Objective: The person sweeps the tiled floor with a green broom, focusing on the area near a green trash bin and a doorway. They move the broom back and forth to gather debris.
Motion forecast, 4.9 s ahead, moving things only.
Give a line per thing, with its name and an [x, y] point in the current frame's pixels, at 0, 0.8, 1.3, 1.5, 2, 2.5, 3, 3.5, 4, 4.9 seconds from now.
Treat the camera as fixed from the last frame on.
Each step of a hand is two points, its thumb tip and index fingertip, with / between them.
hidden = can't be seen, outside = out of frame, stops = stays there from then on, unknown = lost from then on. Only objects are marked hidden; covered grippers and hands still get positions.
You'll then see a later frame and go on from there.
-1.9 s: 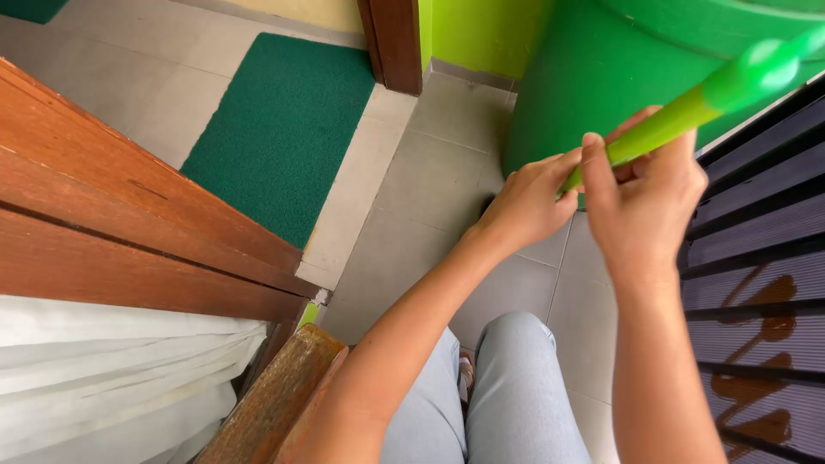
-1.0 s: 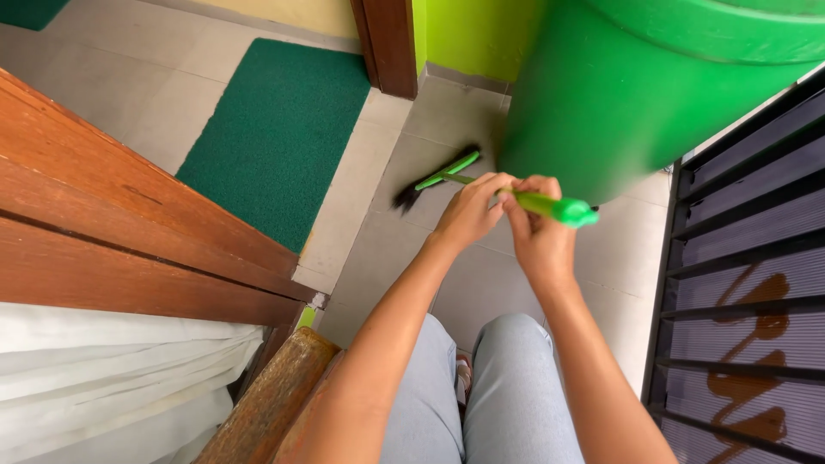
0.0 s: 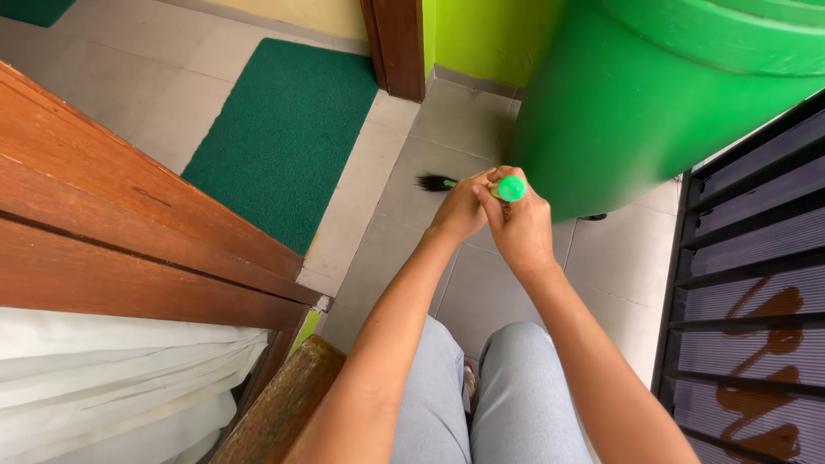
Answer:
green broom with black bristles: [494, 188] [506, 166] [544, 178] [537, 188] [511, 174] [526, 137] [523, 126] [545, 137] [550, 144] [553, 160]
left hand: [498, 188]/[501, 184] [499, 185]/[502, 184] [548, 188]/[553, 179] [543, 195]/[552, 186] [501, 178]/[506, 173] [536, 143]/[543, 121] [507, 135]/[513, 125] [542, 150]/[548, 142] [540, 158]/[551, 131] [526, 173]/[533, 150]
right hand: [476, 188]/[493, 179] [488, 164]/[506, 156] [552, 138]/[574, 135] [542, 156]/[558, 148] [504, 176]/[515, 167] [534, 98]/[548, 91] [515, 119]/[517, 117] [548, 90]/[562, 99] [558, 128]/[568, 121] [545, 143]/[554, 144]

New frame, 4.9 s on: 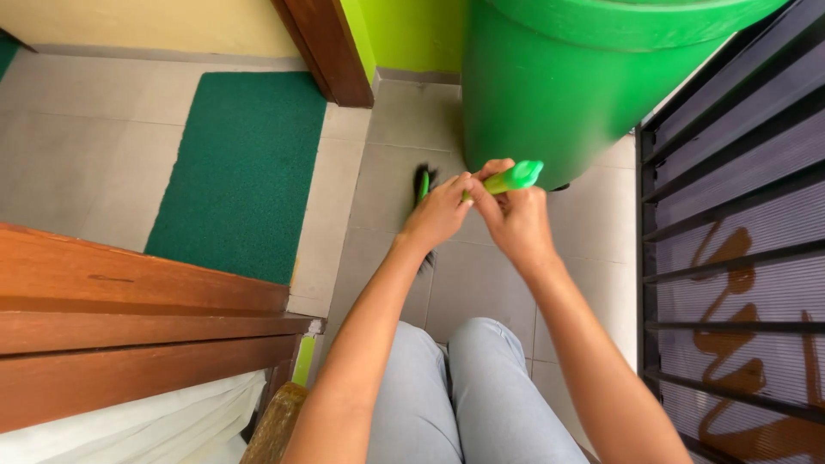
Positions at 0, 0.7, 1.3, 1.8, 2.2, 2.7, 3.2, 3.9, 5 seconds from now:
green broom with black bristles: [487, 187] [477, 180] [460, 137] [437, 159] [454, 137] [461, 157] [458, 140] [458, 152] [461, 144]
left hand: [469, 197]/[472, 174] [467, 200]/[472, 176] [465, 153]/[460, 128] [447, 170]/[434, 145] [460, 149]/[457, 139] [467, 176]/[461, 160] [450, 150]/[449, 145] [459, 166]/[455, 152] [466, 161]/[460, 141]
right hand: [468, 182]/[479, 179] [454, 168]/[466, 174] [473, 100]/[487, 85] [434, 143]/[438, 129] [453, 132]/[460, 120] [457, 122]/[476, 96] [441, 144]/[454, 126] [452, 136]/[466, 119] [458, 125]/[475, 110]

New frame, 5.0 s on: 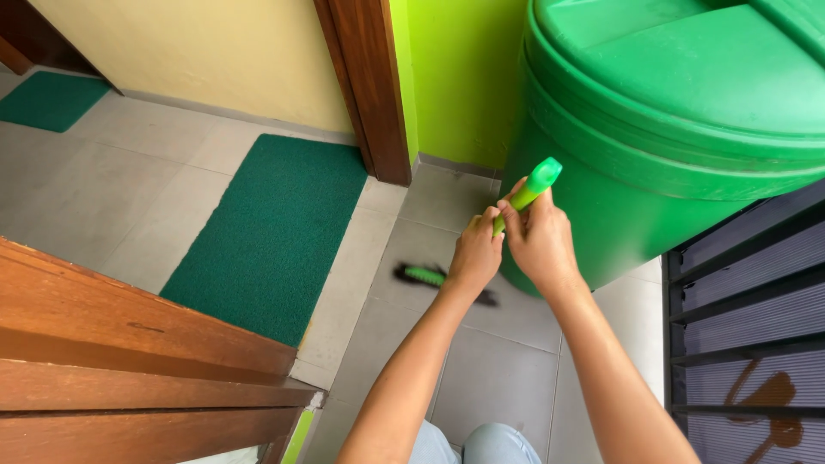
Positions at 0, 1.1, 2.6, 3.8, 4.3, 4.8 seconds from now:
green broom with black bristles: [500, 220] [508, 225] [498, 225] [482, 232] [510, 231] [505, 223]
left hand: [501, 235]/[497, 216] [509, 239]/[504, 225] [490, 226]/[491, 222] [475, 233]/[481, 227] [507, 241]/[513, 236] [501, 228]/[503, 220]
right hand: [502, 206]/[520, 194] [511, 203]/[530, 191] [491, 226]/[499, 217] [472, 238]/[479, 232] [513, 205]/[532, 190] [501, 220]/[513, 208]

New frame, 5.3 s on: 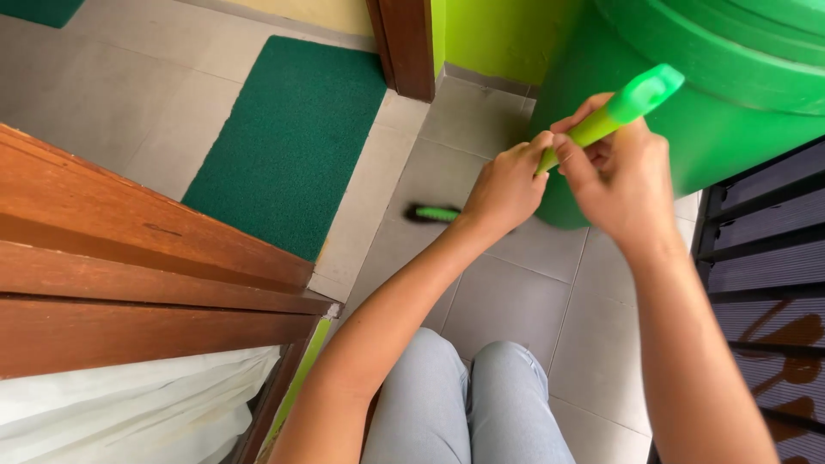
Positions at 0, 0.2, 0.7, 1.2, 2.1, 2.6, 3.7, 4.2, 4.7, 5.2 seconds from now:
green broom with black bristles: [549, 159] [542, 181] [525, 177] [563, 161] [544, 169] [566, 180] [558, 194] [531, 184] [586, 179] [554, 182]
left hand: [545, 168]/[547, 138] [540, 193]/[554, 171] [520, 177]/[526, 166] [559, 177]/[559, 159] [533, 177]/[537, 162] [564, 200]/[571, 171] [552, 215]/[552, 193] [522, 190]/[527, 173] [575, 199]/[577, 174] [549, 190]/[551, 178]
right hand: [562, 136]/[581, 117] [553, 153]/[572, 136] [521, 182]/[531, 172] [586, 122]/[614, 103] [542, 175]/[557, 157] [578, 153]/[603, 136] [573, 165]/[598, 147] [535, 188]/[541, 179] [608, 153]/[634, 138] [564, 174]/[583, 161]

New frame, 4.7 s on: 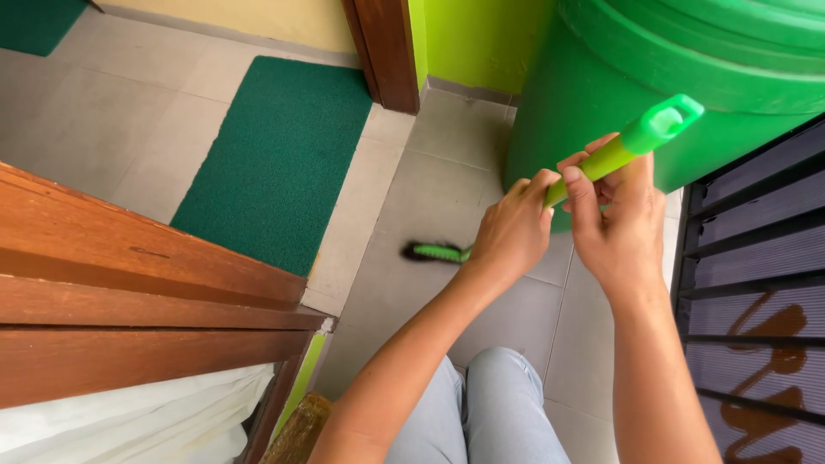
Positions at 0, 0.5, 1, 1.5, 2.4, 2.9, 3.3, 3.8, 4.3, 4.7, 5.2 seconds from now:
green broom with black bristles: [557, 192] [531, 195] [532, 184] [530, 194] [534, 212] [504, 201] [550, 176] [523, 208] [520, 208] [520, 206] [503, 207]
left hand: [551, 211]/[551, 187] [528, 202]/[530, 190] [530, 188]/[529, 177] [530, 196]/[526, 188] [532, 229]/[535, 223] [497, 208]/[506, 190] [541, 181]/[560, 146] [530, 212]/[528, 212] [517, 207]/[511, 207] [521, 205]/[510, 210] [509, 206]/[499, 203]
right hand: [572, 168]/[595, 153] [537, 187]/[554, 174] [544, 168]/[562, 156] [539, 180]/[561, 166] [541, 164]/[568, 173] [498, 202]/[523, 205] [547, 137]/[567, 155] [519, 171]/[535, 188] [500, 193]/[515, 203] [503, 189]/[516, 202] [485, 194]/[499, 202]

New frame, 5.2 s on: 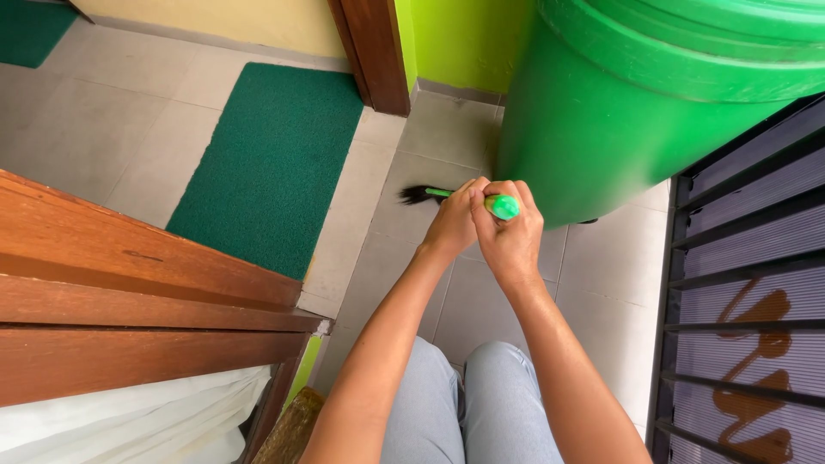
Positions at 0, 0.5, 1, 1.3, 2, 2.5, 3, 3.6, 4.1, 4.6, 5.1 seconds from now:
green broom with black bristles: [489, 204] [494, 202] [495, 196] [473, 216] [527, 181] [488, 215] [466, 199] [493, 183] [475, 206] [469, 210] [501, 183]
left hand: [495, 203]/[486, 201] [494, 204]/[490, 198] [485, 209]/[489, 206] [476, 210]/[474, 207] [509, 201]/[512, 188] [490, 212]/[486, 209] [480, 197]/[472, 195] [487, 195]/[489, 173] [466, 213]/[471, 207] [464, 213]/[476, 199] [488, 205]/[488, 199]
right hand: [471, 191]/[484, 198] [473, 191]/[486, 198] [472, 183]/[486, 196] [455, 210]/[469, 209] [495, 164]/[513, 171] [469, 204]/[483, 207] [449, 194]/[465, 195] [467, 172]/[485, 175] [453, 201]/[469, 201] [457, 218]/[468, 209] [474, 174]/[492, 179]

